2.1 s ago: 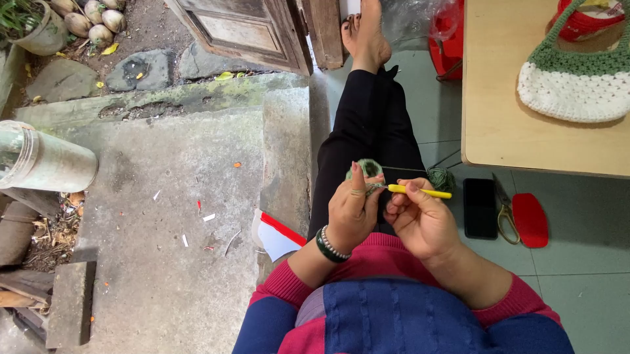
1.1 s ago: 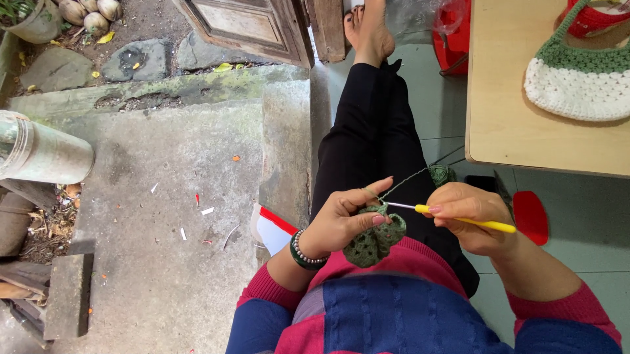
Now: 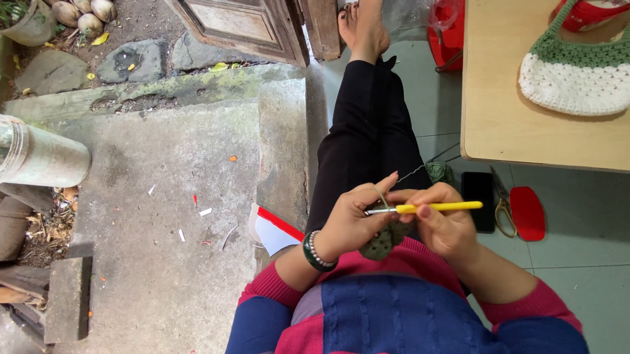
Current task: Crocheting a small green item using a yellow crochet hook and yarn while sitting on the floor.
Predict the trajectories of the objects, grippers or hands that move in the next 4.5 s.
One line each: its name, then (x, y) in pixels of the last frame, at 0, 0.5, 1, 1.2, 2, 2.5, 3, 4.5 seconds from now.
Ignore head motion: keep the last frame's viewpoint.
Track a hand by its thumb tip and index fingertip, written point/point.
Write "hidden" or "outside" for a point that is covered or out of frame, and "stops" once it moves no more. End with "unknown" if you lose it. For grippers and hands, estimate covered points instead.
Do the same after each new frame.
yellow crochet hook: (423, 207) (415, 188) (416, 191) (407, 191) (440, 215) (451, 225) (425, 184) (401, 230)
small green crochet piece: (382, 239) (391, 227) (389, 225) (381, 221) (378, 242) (367, 248) (395, 224) (378, 231)
left hand: (394, 217)/(393, 178) (390, 212)/(385, 172) (388, 197)/(371, 160) (382, 189)/(360, 165) (381, 216)/(378, 176) (377, 226)/(382, 222) (396, 223)/(395, 195) (378, 224)/(384, 182)
right hand: (423, 209)/(414, 209) (411, 183)/(409, 183) (414, 186)/(413, 185) (410, 185)/(402, 184) (426, 220)/(424, 213) (434, 231)/(429, 223) (424, 180)/(426, 181) (384, 223)/(382, 230)

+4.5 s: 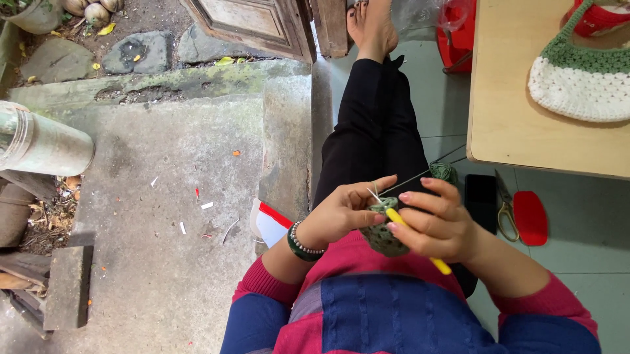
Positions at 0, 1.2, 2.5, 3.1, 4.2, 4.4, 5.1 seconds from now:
yellow crochet hook: (408, 230) (413, 188) (446, 226) (416, 191) (404, 188) (414, 190) (443, 218)
small green crochet piece: (384, 230) (380, 205) (363, 245) (384, 220) (373, 178) (377, 192) (365, 245)
left hand: (384, 223)/(393, 181) (387, 192)/(372, 150) (380, 228)/(391, 189) (391, 212)/(386, 165) (383, 184)/(358, 155) (382, 198)/(364, 158) (375, 223)/(386, 187)
right hand: (392, 223)/(389, 230) (412, 183)/(409, 177) (427, 231)/(426, 224) (420, 183)/(411, 184) (411, 183)/(403, 180) (420, 188)/(414, 183) (429, 224)/(428, 216)

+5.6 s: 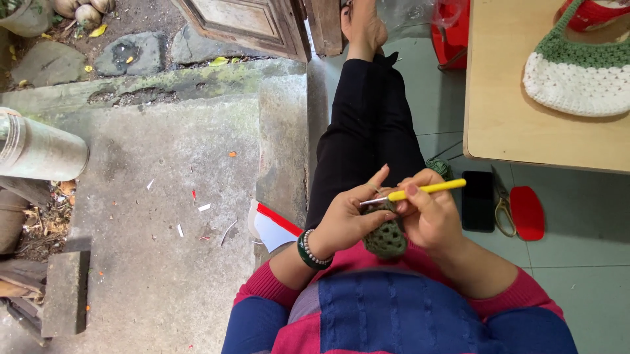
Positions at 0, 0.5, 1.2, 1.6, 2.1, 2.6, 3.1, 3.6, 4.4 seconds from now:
yellow crochet hook: (413, 193) (409, 225) (411, 220) (439, 189) (444, 195) (399, 231) (435, 210) (410, 182) (409, 187)
small green crochet piece: (385, 232) (374, 232) (386, 219) (377, 240) (373, 232) (380, 233) (377, 216) (375, 215) (374, 181)
left hand: (391, 217)/(388, 171) (373, 217)/(377, 173) (383, 217)/(380, 181) (371, 223)/(394, 185) (367, 216)/(382, 171) (379, 221)/(383, 164) (367, 199)/(391, 170) (379, 197)/(381, 167) (379, 189)/(361, 150)
right hand: (413, 185)/(409, 189) (393, 224)/(394, 219) (402, 216)/(404, 212) (433, 190)/(429, 187) (427, 196)/(424, 195) (380, 220)/(381, 225) (423, 211)/(413, 210) (412, 176)/(405, 175) (414, 183)/(406, 177)

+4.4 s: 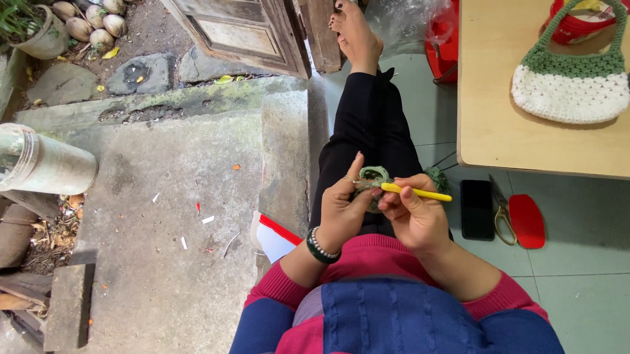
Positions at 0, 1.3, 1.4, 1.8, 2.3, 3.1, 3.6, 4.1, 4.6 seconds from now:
yellow crochet hook: (406, 191) (403, 186) (401, 188) (406, 189) (431, 199) (415, 196) (407, 222) (431, 192) (407, 226)
small green crochet piece: (372, 185) (376, 224) (375, 225) (369, 186) (378, 228) (383, 235) (373, 230) (364, 244) (372, 238)
left hand: (376, 192)/(359, 155) (379, 206)/(373, 164) (379, 204)/(369, 159) (375, 183)/(351, 158) (375, 203)/(362, 164) (391, 216)/(384, 169) (374, 220)/(374, 171) (360, 225)/(385, 180) (369, 223)/(389, 180)
right hand: (410, 187)/(403, 182) (408, 178)/(400, 182) (406, 180)/(397, 182) (407, 181)/(399, 181) (426, 203)/(422, 192) (412, 193)/(408, 193) (392, 218)/(394, 214) (419, 195)/(416, 195) (389, 225)/(387, 224)

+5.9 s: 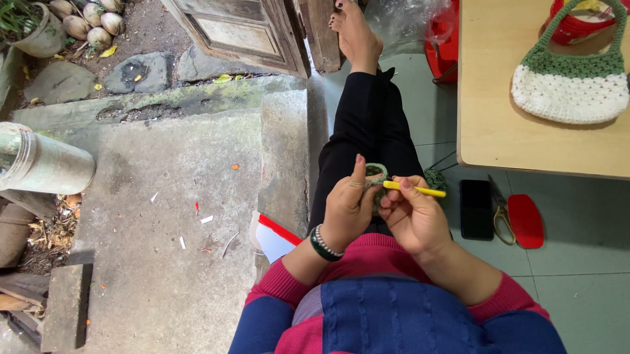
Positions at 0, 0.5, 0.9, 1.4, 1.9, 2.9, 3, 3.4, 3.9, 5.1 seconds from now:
yellow crochet hook: (406, 188) (423, 199) (438, 209) (432, 203) (405, 191) (421, 208) (423, 211) (434, 215) (406, 201) (423, 199)
small green crochet piece: (375, 185) (380, 224) (367, 238) (366, 234) (377, 227) (368, 236) (365, 241) (356, 251) (378, 241) (370, 229)
left hand: (378, 184)/(360, 155) (376, 202)/(365, 163) (375, 220)/(380, 182) (370, 217)/(382, 207) (378, 202)/(366, 160) (369, 212)/(360, 169) (368, 216)/(362, 173) (367, 227)/(375, 189) (388, 213)/(385, 174) (370, 205)/(359, 165)
right hand: (406, 180)/(401, 180) (412, 202)/(411, 195) (423, 213)/(419, 206) (425, 209)/(418, 205) (409, 182)/(401, 185) (411, 213)/(408, 204) (410, 216)/(409, 207) (419, 223)/(415, 215) (400, 197)/(395, 202) (421, 199)/(416, 196)

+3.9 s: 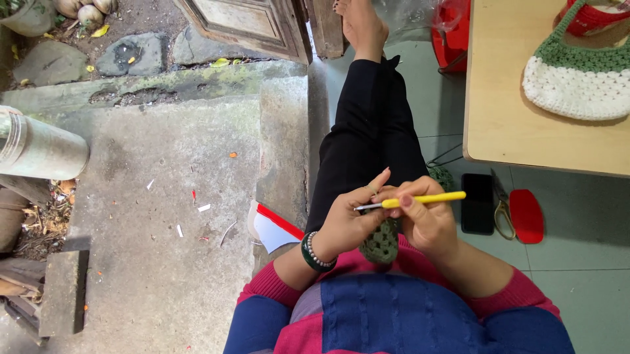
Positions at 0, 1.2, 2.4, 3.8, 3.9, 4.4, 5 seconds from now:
yellow crochet hook: (411, 201) (428, 198) (444, 225) (449, 194) (444, 206) (431, 237) (421, 188)
small green crochet piece: (380, 240) (373, 228) (363, 248) (380, 240) (379, 236) (381, 232) (389, 221)
left hand: (391, 212)/(388, 171) (373, 204)/(362, 162) (377, 226)/(392, 208) (386, 222)/(396, 177) (383, 220)/(391, 177) (380, 217)/(394, 195) (391, 206)/(387, 160)
right hand: (404, 196)/(399, 201) (425, 198)/(420, 194) (429, 231)/(422, 223) (433, 198)/(430, 195) (418, 206)/(420, 200) (406, 239)/(406, 230) (424, 178)/(416, 181)

